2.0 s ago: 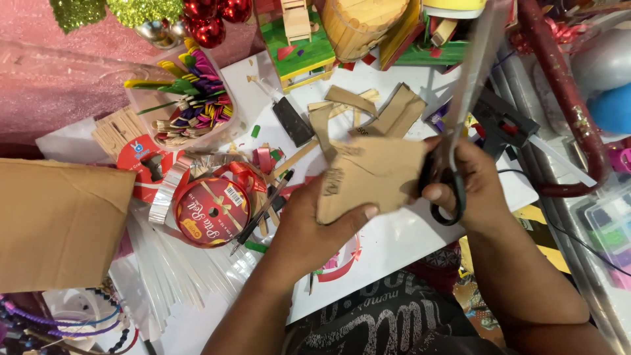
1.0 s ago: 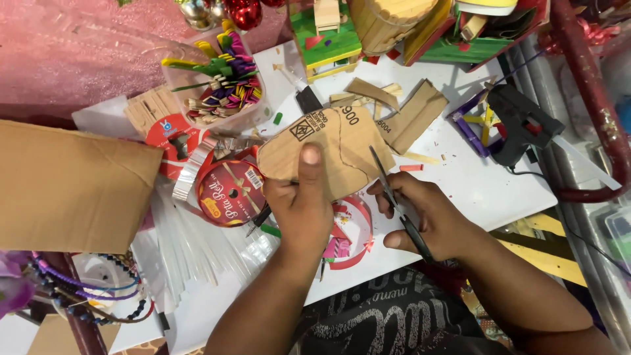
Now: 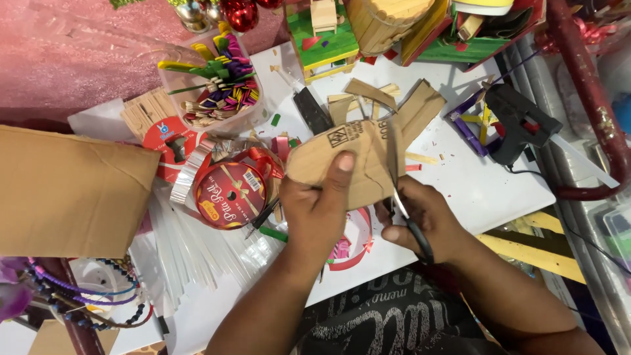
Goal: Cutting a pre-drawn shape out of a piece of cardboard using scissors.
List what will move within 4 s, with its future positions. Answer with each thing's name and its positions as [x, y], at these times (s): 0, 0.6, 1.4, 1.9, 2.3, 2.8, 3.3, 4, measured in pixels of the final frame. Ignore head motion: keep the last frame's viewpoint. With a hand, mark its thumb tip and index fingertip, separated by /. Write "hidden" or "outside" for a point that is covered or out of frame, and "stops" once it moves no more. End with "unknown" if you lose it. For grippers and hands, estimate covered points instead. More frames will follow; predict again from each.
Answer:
cardboard piece with drawn outline: [342, 163] [350, 169] [359, 177] [358, 176] [359, 174] [355, 173] [354, 174] [358, 183]
large black-handled scissors: [398, 197] [401, 192] [407, 193] [406, 191] [407, 187] [404, 182] [424, 164] [422, 184]
left hand: [346, 153]/[341, 144] [361, 156]/[356, 145] [368, 167]/[367, 158] [370, 168]/[367, 159] [369, 164]/[366, 155] [366, 163]/[362, 155] [355, 166]/[363, 155] [364, 169]/[367, 168]
right hand: [380, 233]/[378, 206] [384, 221]/[381, 204] [386, 215]/[381, 198] [386, 213]/[386, 203] [394, 213]/[393, 202] [393, 207]/[395, 195] [388, 207]/[391, 178] [413, 224]/[405, 189]

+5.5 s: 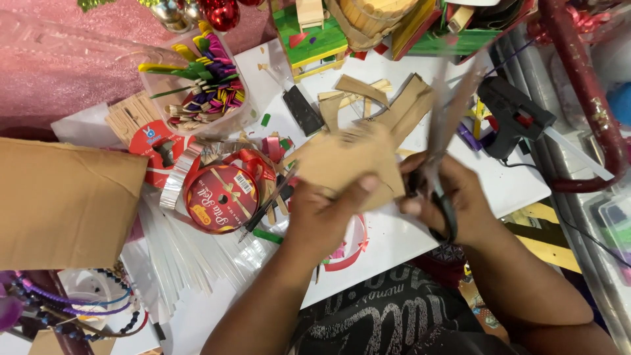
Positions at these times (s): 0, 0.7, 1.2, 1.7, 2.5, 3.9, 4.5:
cardboard piece with drawn outline: [350, 166] [316, 158] [317, 163] [321, 163] [326, 158] [333, 165] [336, 167]
large black-handled scissors: [433, 166] [387, 194] [389, 193] [397, 194] [405, 198] [400, 206] [399, 206]
left hand: [366, 178]/[355, 143] [347, 168]/[311, 131] [355, 175]/[321, 137] [359, 178]/[332, 138] [361, 167]/[343, 134] [347, 178]/[350, 154] [349, 180]/[353, 154]
right hand: [403, 206]/[405, 168] [381, 240]/[365, 196] [379, 237]/[369, 195] [391, 240]/[382, 202] [401, 240]/[391, 202] [415, 258]/[392, 216] [406, 255]/[387, 215]

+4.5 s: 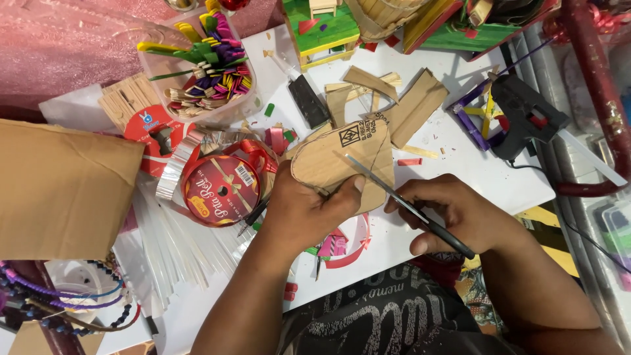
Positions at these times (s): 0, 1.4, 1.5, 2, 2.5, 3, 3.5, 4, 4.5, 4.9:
cardboard piece with drawn outline: [345, 162] [332, 155] [320, 150] [383, 173] [350, 111] [384, 129] [371, 124] [366, 119] stops
large black-handled scissors: [406, 204] [417, 208] [436, 208] [461, 139] [424, 189] [412, 193] [415, 195] [403, 187] stops
left hand: [358, 177]/[363, 150] [342, 168]/[341, 132] [335, 162]/[330, 121] [380, 185]/[383, 154] [353, 166]/[342, 146] [354, 156]/[355, 163] [358, 167]/[355, 143] [356, 165]/[360, 154] [362, 168]/[365, 182] [360, 168]/[362, 184]
right hand: [413, 255]/[394, 214] [422, 249]/[402, 214] [429, 244]/[409, 207] [418, 177]/[427, 147] [410, 227]/[401, 184] [417, 240]/[401, 199] [416, 238]/[399, 204] [398, 238]/[396, 180] [413, 245]/[395, 207] [410, 244]/[396, 208]

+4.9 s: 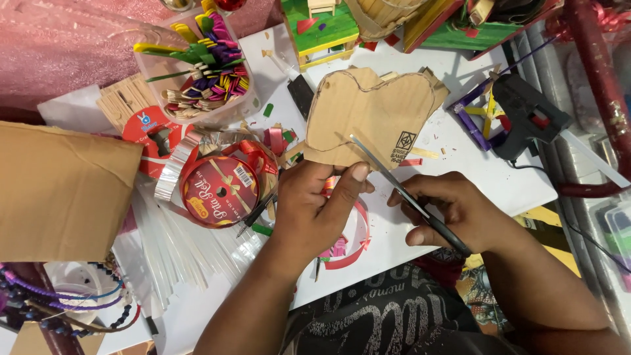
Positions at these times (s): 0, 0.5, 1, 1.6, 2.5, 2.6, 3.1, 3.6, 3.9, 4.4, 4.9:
cardboard piece with drawn outline: [367, 119] [367, 124] [375, 127] [383, 134] [386, 145] [387, 146] [390, 150] [394, 153] [392, 153] [280, 121] [378, 151]
large black-handled scissors: [403, 191] [398, 193] [403, 194] [403, 195] [401, 197] [400, 198] [403, 198] [402, 198] [402, 198] [440, 185] [457, 142]
left hand: [359, 169]/[360, 186] [340, 164]/[358, 180] [350, 171]/[362, 187] [356, 175]/[369, 192] [347, 170]/[359, 193] [349, 171]/[358, 192] [354, 170]/[361, 195] [359, 167]/[363, 207] [361, 169]/[361, 196] [326, 149]/[328, 130] [380, 180]/[380, 159]
right hand: [410, 246]/[396, 209] [401, 242]/[393, 207] [404, 245]/[395, 211] [409, 249]/[395, 209] [404, 249]/[391, 209] [405, 250]/[393, 213] [400, 247]/[397, 213] [402, 247]/[400, 212] [401, 251]/[396, 218] [428, 232]/[403, 170] [405, 179]/[422, 146]

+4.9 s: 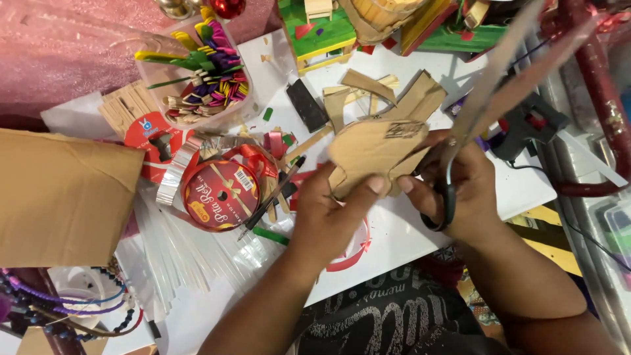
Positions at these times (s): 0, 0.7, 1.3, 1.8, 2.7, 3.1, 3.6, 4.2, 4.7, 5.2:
cardboard piece with drawn outline: [377, 153] [341, 147] [354, 173] [404, 189] [386, 187] [390, 154] [382, 175] [371, 152] [416, 171] [388, 190]
large black-handled scissors: [455, 143] [450, 130] [435, 152] [489, 108] [464, 135] [500, 119] [468, 123] [431, 148] [457, 128] [468, 150]
left hand: [379, 182]/[379, 161] [349, 162]/[346, 151] [383, 185]/[372, 161] [372, 186]/[369, 142] [379, 182]/[386, 167] [372, 189]/[361, 160] [349, 179]/[358, 164] [376, 168]/[371, 161] [380, 180]/[393, 166] [391, 196]/[382, 134]
right hand: [404, 180]/[421, 148] [414, 171]/[429, 123] [396, 194]/[397, 157] [434, 153]/[441, 117] [421, 180]/[422, 148] [442, 157]/[453, 118] [422, 171]/[426, 136] [401, 195]/[399, 165] [440, 175]/[418, 143] [418, 180]/[429, 150]

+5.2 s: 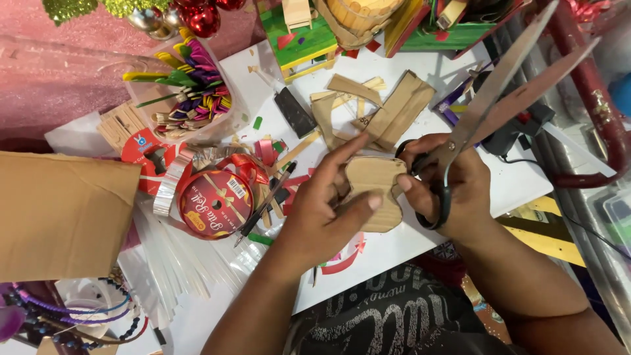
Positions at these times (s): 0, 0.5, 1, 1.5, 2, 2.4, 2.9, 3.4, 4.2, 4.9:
cardboard piece with drawn outline: [375, 191] [362, 188] [365, 174] [331, 163] [348, 163] [360, 158] [359, 152] [351, 148] [348, 148] [355, 139]
large black-handled scissors: [452, 148] [426, 182] [454, 135] [423, 216] [426, 217] [429, 219] [426, 210] [420, 204] [417, 198] [417, 198]
left hand: [376, 198]/[366, 137] [360, 189]/[328, 126] [351, 180]/[355, 172] [309, 157]/[311, 120] [320, 150]/[331, 119] [334, 144]/[351, 124] [325, 142]/[344, 133] [320, 142]/[337, 125] [317, 148]/[321, 125] [316, 153]/[304, 135]
right hand: [404, 180]/[414, 150] [420, 224]/[403, 184] [413, 169]/[423, 138] [447, 262]/[407, 222] [450, 263]/[413, 228] [450, 264]/[414, 228] [446, 258]/[415, 222] [438, 254]/[414, 220] [429, 248]/[410, 210] [421, 246]/[409, 213]

